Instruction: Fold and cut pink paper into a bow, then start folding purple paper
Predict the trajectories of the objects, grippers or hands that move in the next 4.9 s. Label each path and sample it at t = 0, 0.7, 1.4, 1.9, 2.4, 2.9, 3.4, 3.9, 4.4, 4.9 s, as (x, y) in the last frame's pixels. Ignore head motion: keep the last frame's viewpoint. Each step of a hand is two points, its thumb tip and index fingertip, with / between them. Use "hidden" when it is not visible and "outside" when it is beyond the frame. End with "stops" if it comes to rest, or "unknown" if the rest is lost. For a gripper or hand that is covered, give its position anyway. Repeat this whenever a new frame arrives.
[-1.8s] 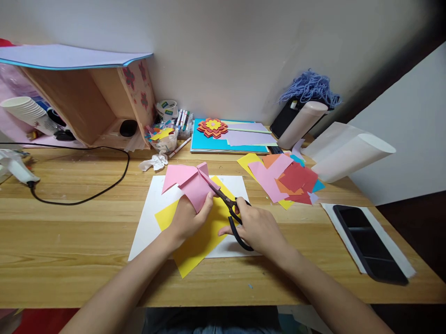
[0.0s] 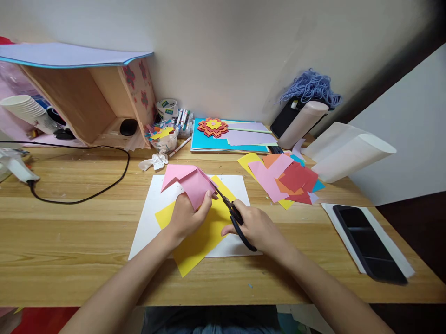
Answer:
left hand: (210, 194)/(215, 198) (210, 193)/(209, 207) (209, 192)/(210, 208) (208, 192)/(210, 207) (207, 191)/(209, 206) (207, 190)/(209, 204) (210, 193)/(210, 208) stops
right hand: (219, 226)/(236, 220) (236, 220)/(227, 233) (237, 218)/(222, 233) (234, 219)/(225, 231) (232, 220)/(227, 230) (232, 220)/(226, 231) (236, 219)/(226, 232) (231, 219)/(226, 230) (236, 216)/(226, 229) (234, 216)/(226, 227)

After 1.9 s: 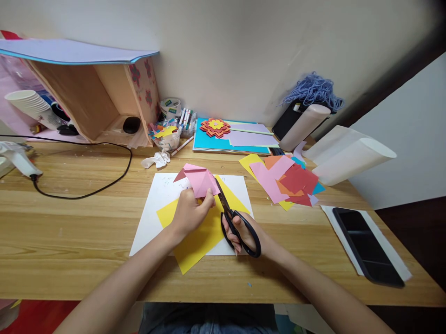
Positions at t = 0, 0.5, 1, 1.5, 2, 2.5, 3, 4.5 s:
left hand: (211, 190)/(213, 206) (210, 189)/(212, 204) (210, 188)/(211, 203) (212, 192)/(212, 206) (212, 191)/(212, 207) (213, 193)/(213, 208) (213, 194)/(214, 208) (211, 197)/(200, 207)

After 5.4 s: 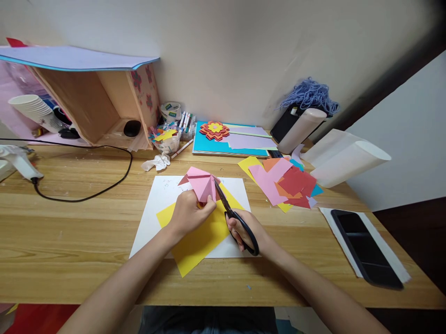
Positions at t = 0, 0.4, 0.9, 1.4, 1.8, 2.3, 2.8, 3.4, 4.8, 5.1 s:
folded pink paper bow: (201, 182) (204, 177) (200, 182) (213, 213) (224, 188) (215, 189) (225, 181) (193, 167) (188, 168) (186, 167)
black-handled scissors: (231, 213) (232, 211) (253, 192) (248, 195) (263, 186) (252, 189) (257, 192) (233, 206) (221, 206) (222, 205)
left hand: (210, 198)/(202, 209) (204, 188)/(201, 202) (188, 173)/(189, 181) (202, 190)/(202, 193) (204, 186)/(201, 183) (194, 174)/(196, 172) (234, 207)/(229, 201) (197, 175)/(194, 184) stops
right hand: (229, 219)/(230, 227) (230, 217)/(231, 225) (257, 188)/(242, 202) (234, 203)/(239, 204) (248, 188)/(253, 187) (234, 202)/(243, 198) (231, 197)/(238, 196) (244, 199)/(222, 221) (233, 195)/(216, 224) (233, 195)/(218, 224)

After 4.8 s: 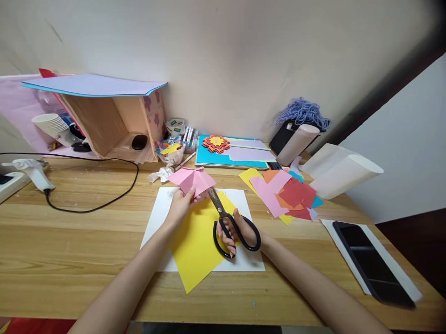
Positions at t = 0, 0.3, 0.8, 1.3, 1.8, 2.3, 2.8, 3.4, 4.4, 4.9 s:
left hand: (199, 186)/(197, 192) (199, 186)/(198, 192) (203, 188)/(200, 196) (203, 189)/(201, 196) (203, 189)/(200, 198) (203, 189)/(200, 197) (202, 189)/(199, 197) (204, 191)/(201, 200) (205, 191)/(202, 197) (206, 193)/(204, 202)
right hand: (236, 206)/(220, 235) (236, 207)/(221, 236) (237, 203)/(222, 232) (239, 206)/(225, 231) stops

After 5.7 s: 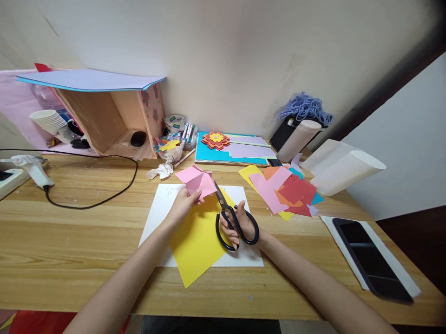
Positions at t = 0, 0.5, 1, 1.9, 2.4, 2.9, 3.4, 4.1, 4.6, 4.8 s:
folded pink paper bow: (197, 181) (199, 182) (200, 184) (203, 186) (205, 187) (207, 188) (206, 188) (203, 188) (200, 186) (196, 184)
left hand: (206, 190)/(202, 196) (208, 191)/(205, 196) (206, 190)/(204, 187) (207, 189)/(206, 186) (209, 191)/(209, 186) (209, 191)/(210, 187) (209, 191)/(209, 186) (208, 194)/(209, 189) (204, 189)/(205, 187) (201, 185)/(202, 184)
right hand: (244, 201)/(226, 225) (242, 201)/(226, 225) (237, 209)/(225, 228) (235, 210)/(223, 230) (239, 207)/(224, 229) (240, 206)/(224, 229) (239, 207)/(226, 229) (239, 206)/(226, 229) (237, 208)/(225, 229) (243, 207)/(222, 230)

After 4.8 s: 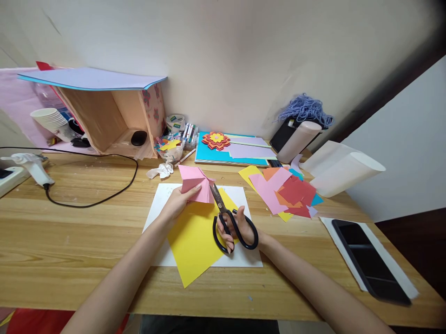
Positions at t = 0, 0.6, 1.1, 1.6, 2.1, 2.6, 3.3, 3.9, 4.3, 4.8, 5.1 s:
folded pink paper bow: (197, 184) (191, 180) (191, 180) (191, 180) (191, 180) (191, 181) (200, 211) (219, 207) (228, 194) (226, 193) (214, 192)
black-handled scissors: (224, 212) (256, 188) (251, 193) (248, 194) (243, 195) (241, 196) (264, 187) (257, 194) (262, 200) (260, 202) (255, 199)
left hand: (202, 185)/(202, 184) (205, 194)/(186, 176) (239, 229)/(249, 213) (237, 231)/(246, 218) (227, 221)/(224, 228) (184, 188)/(178, 194) (196, 191)/(198, 191) (194, 181)/(208, 189) (231, 217)/(231, 201) (223, 209)/(223, 207) (216, 199)/(213, 195)
right hand: (243, 208)/(222, 230) (269, 180)/(251, 183) (261, 186)/(243, 187) (259, 186)/(240, 189) (244, 189)/(237, 193) (240, 193)/(236, 198) (244, 193)/(251, 192) (235, 201)/(246, 200) (241, 196)/(251, 199) (237, 198)/(244, 199) (235, 199)/(242, 201)

